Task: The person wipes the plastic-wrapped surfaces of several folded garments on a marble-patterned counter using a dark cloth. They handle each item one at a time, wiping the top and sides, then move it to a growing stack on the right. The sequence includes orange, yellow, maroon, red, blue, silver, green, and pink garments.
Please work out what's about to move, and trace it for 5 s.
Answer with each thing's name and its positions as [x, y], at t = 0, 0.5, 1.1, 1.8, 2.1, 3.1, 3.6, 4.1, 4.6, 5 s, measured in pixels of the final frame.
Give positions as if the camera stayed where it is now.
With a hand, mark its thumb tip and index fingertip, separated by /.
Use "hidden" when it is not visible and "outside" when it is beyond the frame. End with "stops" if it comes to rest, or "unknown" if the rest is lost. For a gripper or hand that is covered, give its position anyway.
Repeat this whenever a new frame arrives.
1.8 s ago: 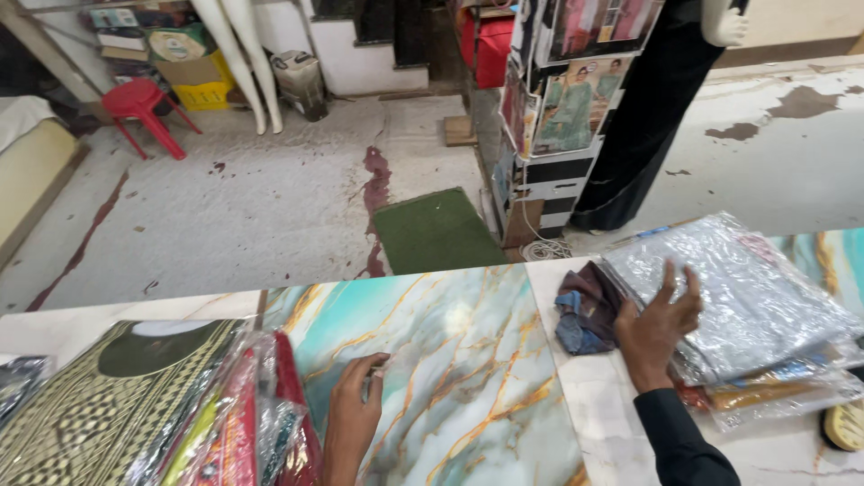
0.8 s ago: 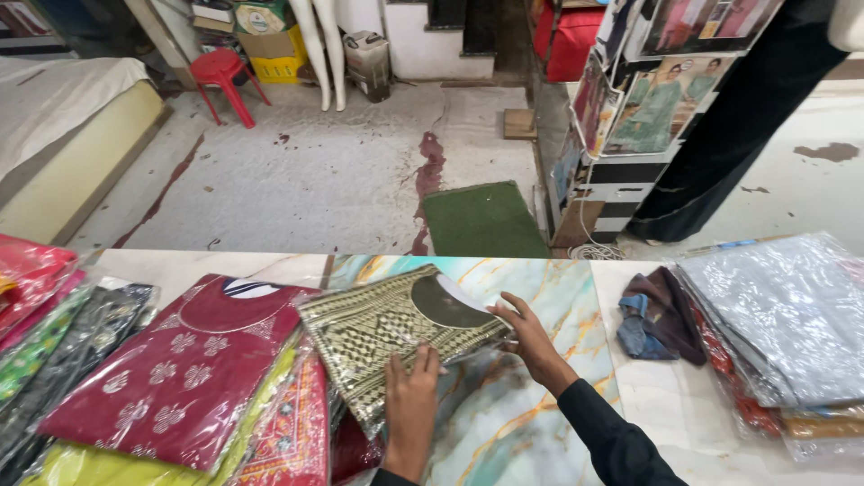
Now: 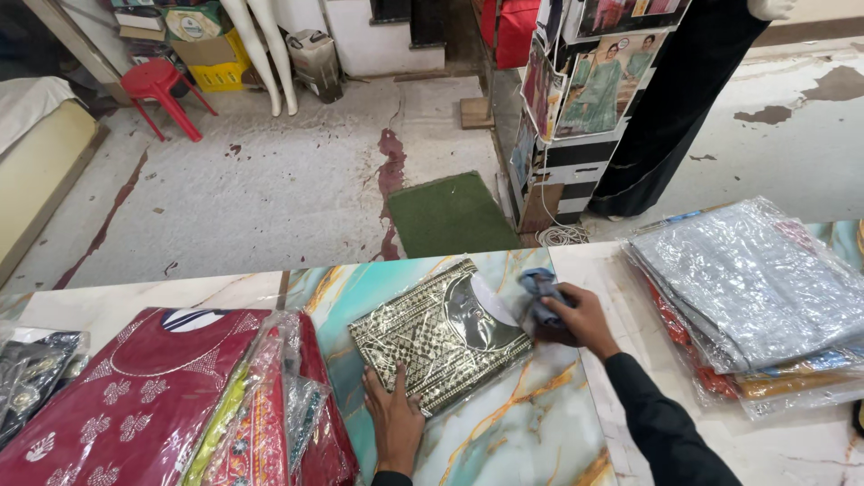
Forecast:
blue and brown wiping cloth: [545, 302] [514, 290] [507, 271] [441, 343] [557, 301] [519, 292] [522, 279] [507, 278] [516, 296] [569, 293]
olive patterned garment in plastic: [440, 337] [447, 341] [448, 332] [471, 328] [462, 327] [446, 333] [444, 331] [447, 338] [445, 335] [474, 332]
left hand: [416, 396]/[399, 363] [431, 377]/[413, 348] [432, 374]/[417, 348] [422, 380]/[400, 347] [424, 371]/[390, 337] [426, 391]/[413, 354] [411, 389]/[410, 353] [418, 392]/[410, 354] [412, 384]/[406, 347] [428, 344]/[406, 332]
right hand: [547, 303]/[551, 297] [474, 317]/[481, 289] [477, 293]/[483, 277] [450, 384]/[438, 362] [541, 321]/[546, 301] [510, 318]/[508, 297] [482, 295]/[484, 271] [474, 306]/[474, 280] [492, 336]/[485, 307] [565, 315]/[565, 301]

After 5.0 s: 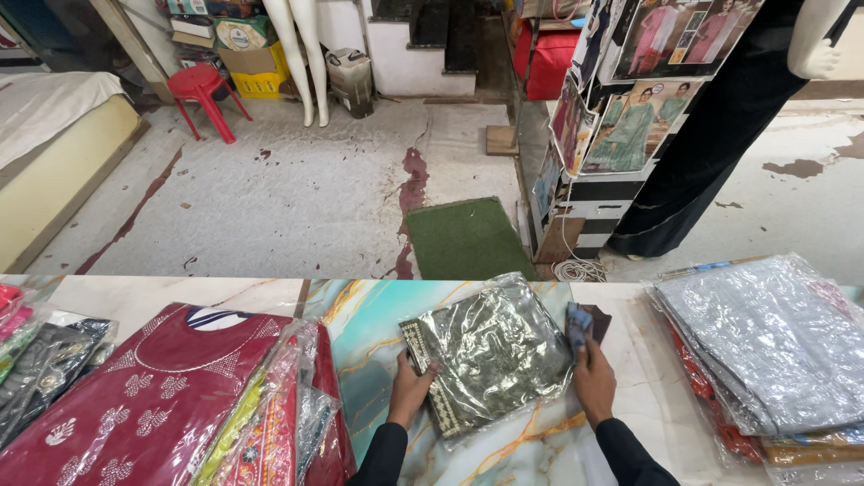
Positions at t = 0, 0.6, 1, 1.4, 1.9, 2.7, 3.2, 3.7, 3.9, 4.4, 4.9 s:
blue and brown wiping cloth: [585, 325] [560, 301] [527, 353] [506, 307] [574, 320] [664, 362] outside [684, 341] [538, 324] [248, 368] [179, 361]
olive patterned garment in plastic: [486, 356] [475, 400] [465, 410] [488, 382] [494, 375] [563, 347] [802, 339] [812, 344] stops
maroon floral garment with white back in plastic: [155, 398] [155, 398] [155, 398] [155, 398] [155, 398] [155, 398] [155, 398] [155, 398] [155, 398] [155, 398] [98, 418]
left hand: [438, 363]/[415, 349] [402, 384]/[418, 365] [380, 406]/[410, 381] [424, 388]/[425, 381] [427, 391]/[423, 358] [504, 320]/[515, 316] [656, 290]/[680, 301] [646, 451]/[647, 474] [529, 478]/outside outside outside
right hand: [578, 347]/[579, 333] [584, 315]/[575, 300] [535, 400]/[525, 377] [498, 345]/[487, 323] [556, 354]/[554, 332] [643, 375]/[645, 355] [851, 392]/outside [665, 353]/[701, 334] [528, 343]/[545, 311] [228, 414]/[243, 342] [221, 405]/[181, 402]

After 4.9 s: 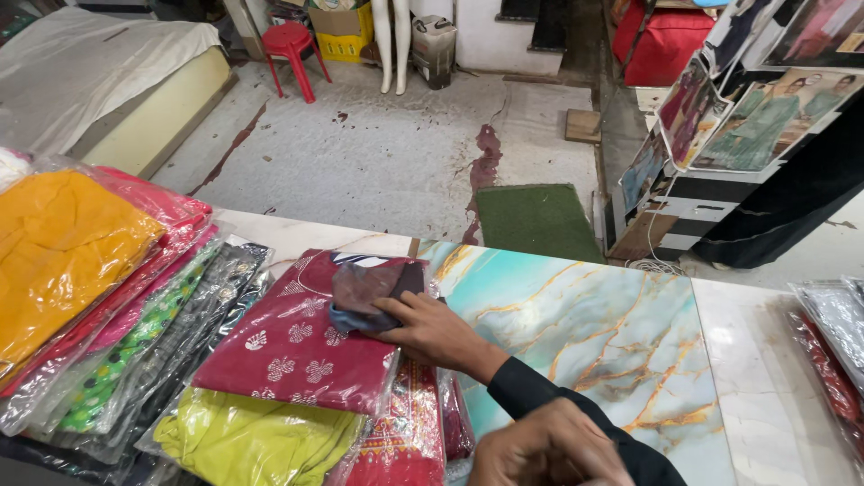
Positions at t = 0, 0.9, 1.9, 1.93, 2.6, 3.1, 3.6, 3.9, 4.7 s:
blue and brown wiping cloth: [371, 294] [702, 354] [611, 344] [630, 329] [723, 333] [838, 353] [703, 327] [666, 309] [600, 376]
maroon floral garment with white back in plastic: [313, 331] [632, 361] [657, 374] [660, 373] [657, 372] [753, 343] [683, 358] [670, 361] [683, 354]
left hand: outside [592, 404]/[585, 394] [601, 408]/[592, 397] [601, 407]/[593, 397] [614, 390]/[603, 382] [609, 348]/[653, 332] [661, 457]/[665, 409] [619, 451]/[632, 417] [610, 438]/[622, 415]
right hand: [402, 342]/[373, 332] [706, 369]/[693, 346] [628, 385]/[617, 363] [643, 371]/[634, 348] [724, 360]/[718, 346] [851, 377]/[836, 354] [686, 353]/[685, 331] [682, 357]/[673, 336] [639, 405]/[617, 382]

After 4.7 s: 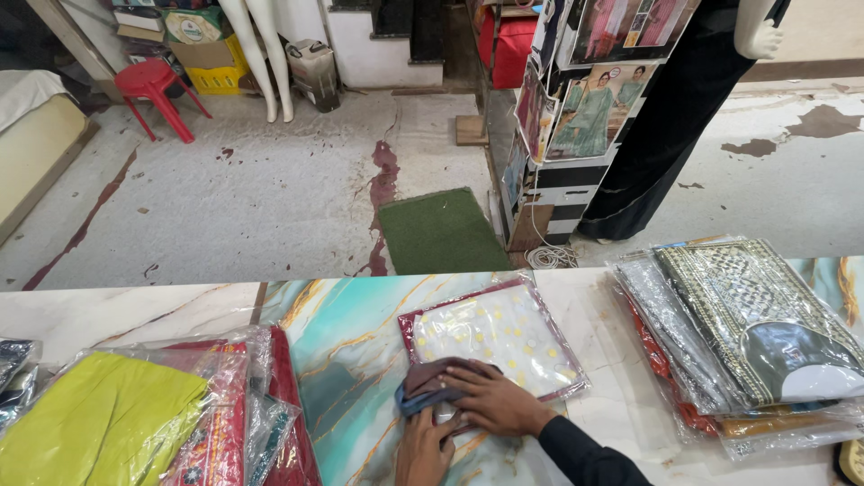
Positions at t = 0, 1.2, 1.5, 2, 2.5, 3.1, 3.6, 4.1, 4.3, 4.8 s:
blue and brown wiping cloth: [435, 385] hidden hidden [652, 283] [472, 293] [528, 343] [521, 330] [432, 345] [527, 292] [528, 287]
maroon floral garment with white back in plastic: [490, 348] [723, 279] [767, 313] [741, 328] stops
lime green garment in plastic: [105, 423] [105, 423] [105, 423] [105, 423] outside [416, 349] [432, 345] [455, 352] stops
left hand: [452, 444]/[462, 417] [446, 374]/[458, 371] [444, 379]/[456, 377] [304, 355]/[287, 332] [193, 402]/[170, 392] [480, 389]/[488, 357] [389, 384]/[357, 365] [433, 418]/[435, 418] stops
right hand: [469, 405]/[452, 386] [789, 326]/[774, 309] [796, 353]/[833, 361] [617, 292]/[649, 263] [460, 309]/[463, 279] [527, 347]/[526, 330] [541, 324]/[533, 299] [457, 385]/[439, 362] [508, 324]/[515, 300] [505, 317]/[511, 293]

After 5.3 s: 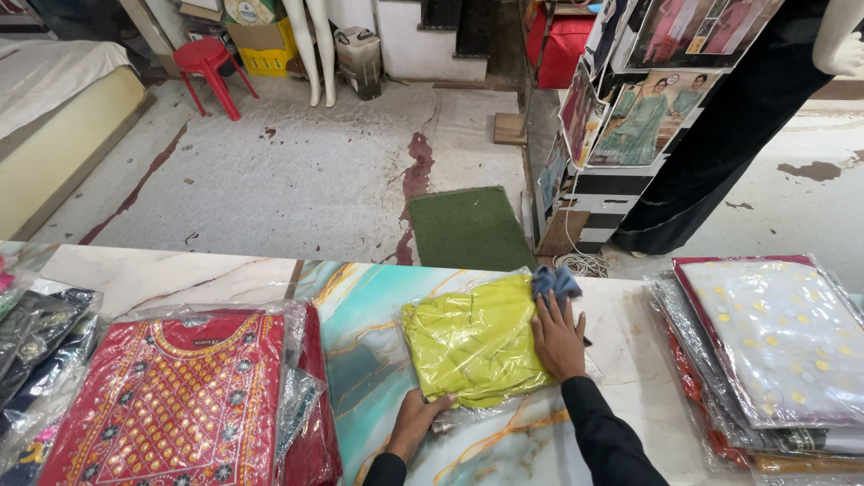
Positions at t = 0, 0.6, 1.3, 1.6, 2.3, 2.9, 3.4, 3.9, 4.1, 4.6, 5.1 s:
blue and brown wiping cloth: [553, 285] [586, 309] [604, 312] [566, 289] [455, 318] [445, 348] [590, 310] [612, 324] [599, 322] [457, 335] [436, 357]
lime green garment in plastic: [478, 343] [475, 354] [461, 341] [466, 343] [468, 339] [472, 344] [478, 338] [514, 333] [494, 346] stops
left hand: [450, 397]/[450, 400] [436, 388]/[434, 383] [556, 393]/[548, 374] [420, 358]/[426, 327] [425, 375]/[400, 344] [402, 373]/[401, 351] [431, 329]/[433, 325] [445, 357]/[473, 340] [426, 394]/[419, 358] [454, 390]/[449, 380] [450, 396]/[452, 392]
right hand: [526, 318]/[531, 294] [583, 345]/[577, 327] [601, 351]/[594, 326] [561, 324]/[557, 301] [452, 377]/[449, 348] [475, 398]/[459, 380] [573, 350]/[573, 329] [598, 354]/[609, 329] [605, 344]/[609, 324] [478, 365]/[464, 337] [485, 388]/[467, 362]

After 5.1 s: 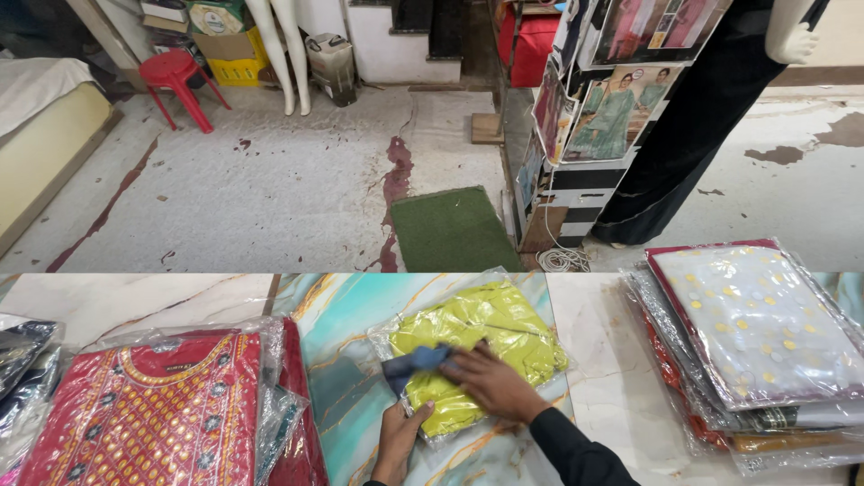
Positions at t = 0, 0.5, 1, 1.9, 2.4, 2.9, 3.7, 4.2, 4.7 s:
blue and brown wiping cloth: [416, 364] [429, 333] [558, 345] [794, 431] [543, 377] [473, 326] [536, 340] [431, 341] [475, 312]
lime green garment in plastic: [475, 354] [473, 353] [464, 320] [808, 324] [752, 323] stops
red gold-embroidered garment in plastic: [151, 412] [151, 412] [151, 412] [151, 412] [151, 412] [128, 470] [425, 353] stops
left hand: [432, 403]/[435, 398] [426, 400]/[431, 396] [426, 322]/[440, 316] [658, 290]/[685, 308] [446, 289]/[451, 279] [280, 417]/[208, 391] [468, 406]/[478, 378] [408, 423]/[393, 374] [409, 427]/[394, 378]
right hand: [467, 392]/[448, 367] [488, 399]/[466, 375] [577, 354]/[545, 358] [845, 373]/[815, 370] [564, 359]/[545, 369] [456, 363]/[460, 340] [561, 339]/[550, 327] [407, 375]/[411, 353] [445, 323]/[456, 303]

